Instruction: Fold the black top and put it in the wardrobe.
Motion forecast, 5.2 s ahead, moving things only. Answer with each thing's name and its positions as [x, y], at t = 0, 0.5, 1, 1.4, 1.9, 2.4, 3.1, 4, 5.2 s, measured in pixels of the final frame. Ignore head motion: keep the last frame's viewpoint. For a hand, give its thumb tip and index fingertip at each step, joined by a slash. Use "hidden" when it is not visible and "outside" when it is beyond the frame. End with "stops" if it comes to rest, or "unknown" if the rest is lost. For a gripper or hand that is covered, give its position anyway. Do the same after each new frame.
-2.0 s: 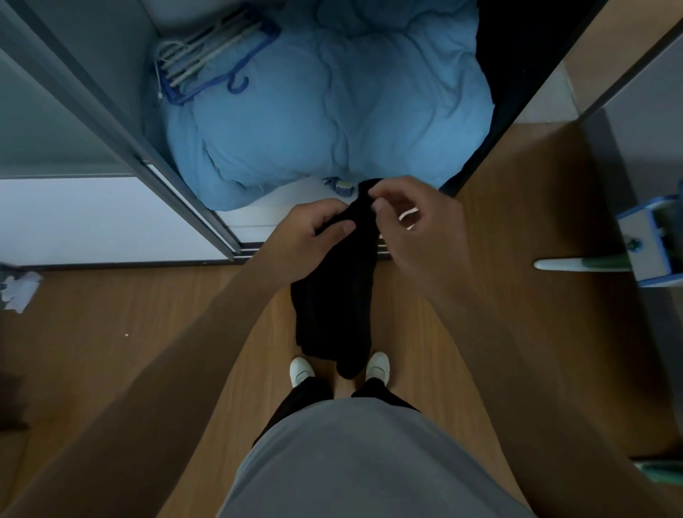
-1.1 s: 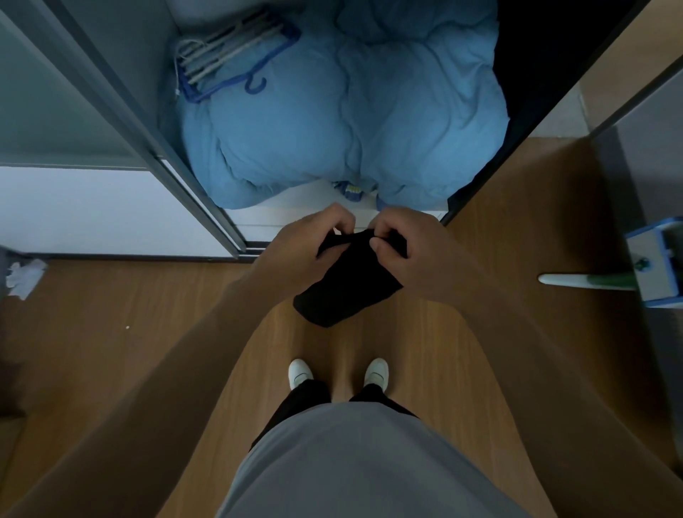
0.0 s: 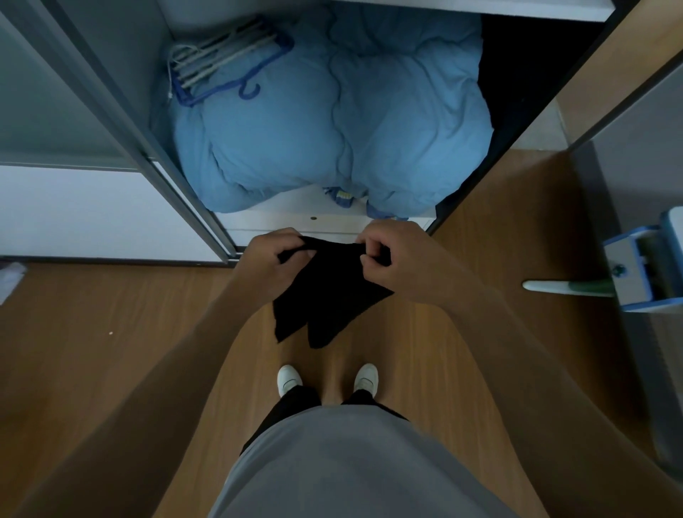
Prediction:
black top: [329, 286] [322, 277] [343, 294] [343, 303] [329, 313] [330, 295] [342, 306] [355, 293] [350, 241]
left hand: [308, 249]/[310, 256] [305, 230]/[292, 251] [308, 283]/[292, 285] [305, 304]/[316, 299] [261, 279]/[276, 274] [255, 269]/[275, 267] [270, 252]/[284, 261] [321, 245]/[337, 251] [326, 215]/[335, 223]
right hand: [364, 257]/[381, 261] [346, 251]/[347, 230] [349, 246]/[336, 248] [362, 261]/[351, 267] [380, 283]/[354, 288] [346, 309]/[341, 296] [343, 272]/[349, 287] [332, 243]/[321, 246] [422, 165]/[401, 180]

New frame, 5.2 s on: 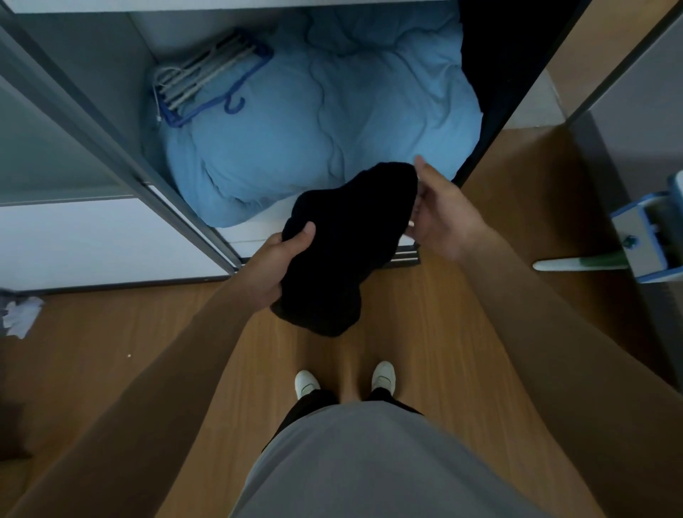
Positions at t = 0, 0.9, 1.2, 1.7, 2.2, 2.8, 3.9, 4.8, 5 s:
black top: [344, 246] [336, 275] [319, 272] [351, 287] [333, 276] [329, 269] [344, 265] [327, 274] [321, 275]
left hand: [317, 223]/[328, 229] [305, 209]/[321, 222] [301, 195]/[321, 216] [313, 250]/[321, 254] [287, 232]/[311, 242] [295, 225]/[310, 230] [298, 205]/[310, 215] [281, 242]/[296, 219] [280, 242]/[291, 227]
right hand: [407, 162]/[388, 180] [355, 250]/[352, 230] [340, 266]/[343, 232] [367, 230]/[355, 236] [366, 246]/[358, 240] [375, 236]/[364, 235] [401, 223]/[394, 222] [393, 243]/[370, 228] [376, 255]/[360, 229]

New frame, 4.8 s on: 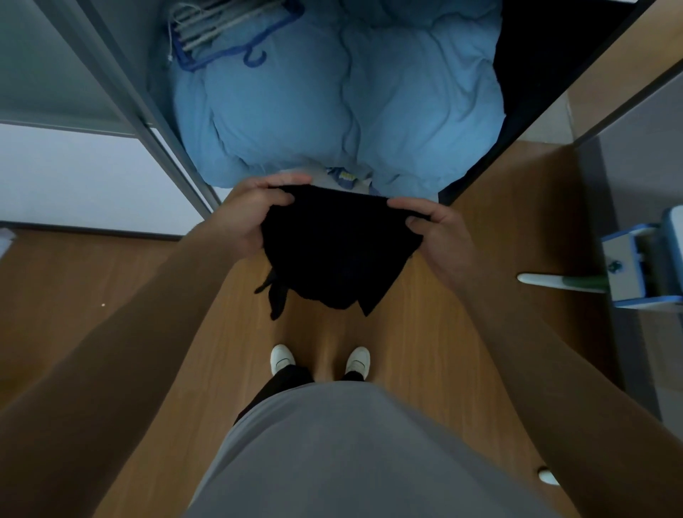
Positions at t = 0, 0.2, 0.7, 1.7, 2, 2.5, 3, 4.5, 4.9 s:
black top: [335, 246] [329, 245] [344, 251] [339, 223] [344, 215] [337, 197] [347, 205] [345, 226] [351, 224]
left hand: [294, 204]/[313, 184] [293, 204]/[307, 191] [301, 230]/[299, 213] [296, 186]/[297, 180] [308, 171]/[309, 165] [308, 162]/[306, 150] [303, 164]/[306, 168] [317, 185]/[322, 177] [321, 188]/[335, 187]
right hand: [406, 225]/[387, 205] [387, 234]/[375, 205] [386, 244]/[365, 204] [401, 207]/[396, 209] [390, 206]/[397, 200] [384, 208]/[380, 200] [407, 177]/[390, 161] [389, 225]/[384, 219] [393, 222]/[378, 203]

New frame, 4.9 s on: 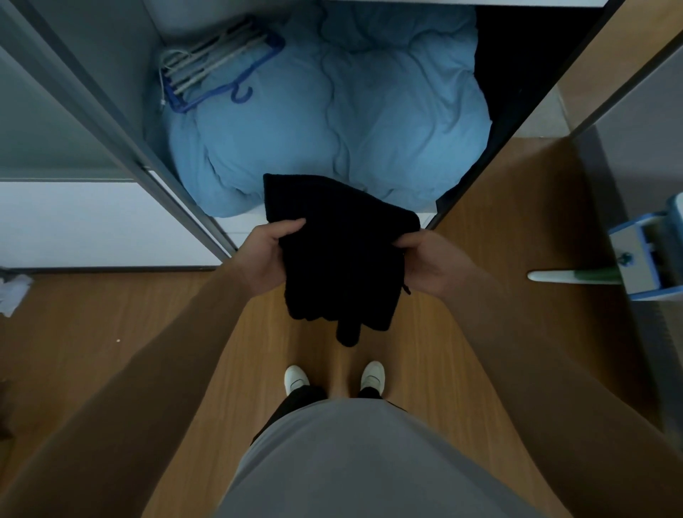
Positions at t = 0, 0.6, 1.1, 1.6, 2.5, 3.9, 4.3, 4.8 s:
black top: [341, 252] [337, 269] [327, 259] [348, 277] [335, 235] [165, 16] outside outside
left hand: [308, 222]/[322, 218] [294, 238]/[309, 235] [283, 222]/[305, 225] [326, 258]/[336, 254] [280, 232]/[301, 220] [57, 20]/outside outside outside
right hand: [382, 247]/[367, 228] [375, 241]/[368, 230] [367, 221]/[359, 214] [383, 210]/[372, 210] [387, 213]/[382, 198] [276, 7]/outside outside outside

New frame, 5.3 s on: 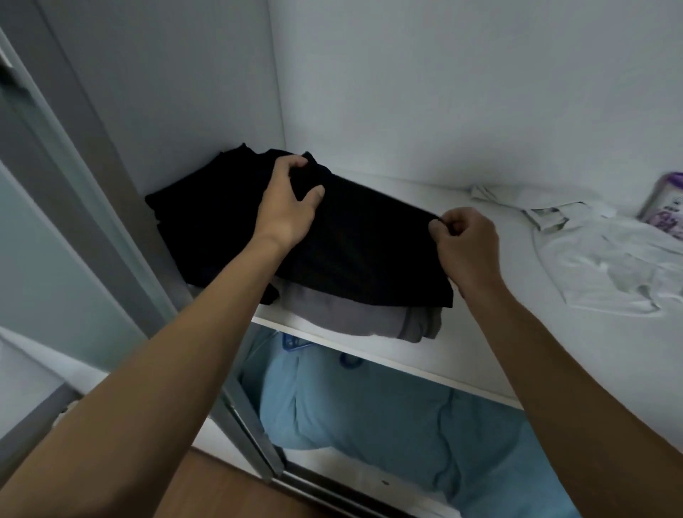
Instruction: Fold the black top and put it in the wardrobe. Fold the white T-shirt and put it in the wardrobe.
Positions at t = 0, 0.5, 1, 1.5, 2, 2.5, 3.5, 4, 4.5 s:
black top: [363, 244] [361, 254] [360, 258] [360, 258] [360, 258] [360, 258] [360, 258] hidden hidden
white T-shirt: [603, 256] [603, 256] [603, 256] [644, 266] [598, 272] [571, 406] outside outside outside
left hand: [319, 190]/[305, 166] [339, 214]/[341, 190] [353, 225]/[355, 209] [605, 271]/[602, 260] outside [661, 453]/[682, 438] outside outside outside
right hand: [433, 222]/[436, 223] [394, 210]/[405, 198] [383, 237]/[397, 220] outside outside outside outside outside outside

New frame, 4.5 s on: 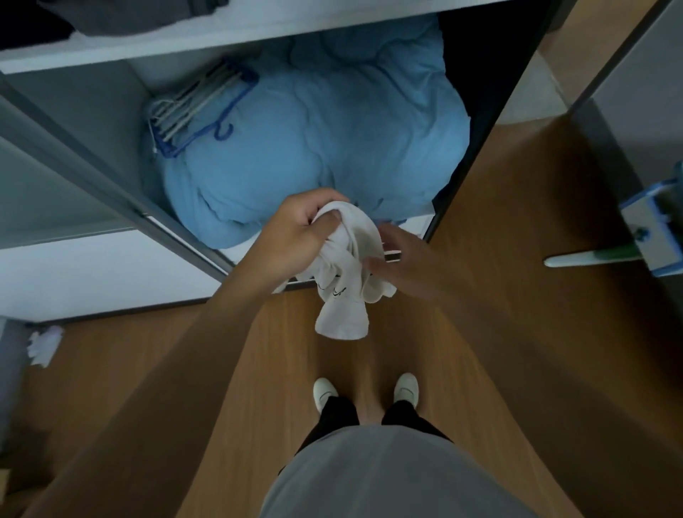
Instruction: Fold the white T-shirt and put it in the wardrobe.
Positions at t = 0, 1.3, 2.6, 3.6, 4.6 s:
white T-shirt: [345, 267] [334, 288] [356, 302] [353, 304] [357, 310]
left hand: [335, 210]/[354, 210] [279, 234]/[275, 248] [277, 246]/[264, 262] [308, 303]/[302, 288] [369, 251]/[368, 255]
right hand: [361, 256]/[363, 235] [425, 243]/[425, 260] [437, 242]/[441, 263] [434, 243]/[438, 247] [373, 240]/[362, 250]

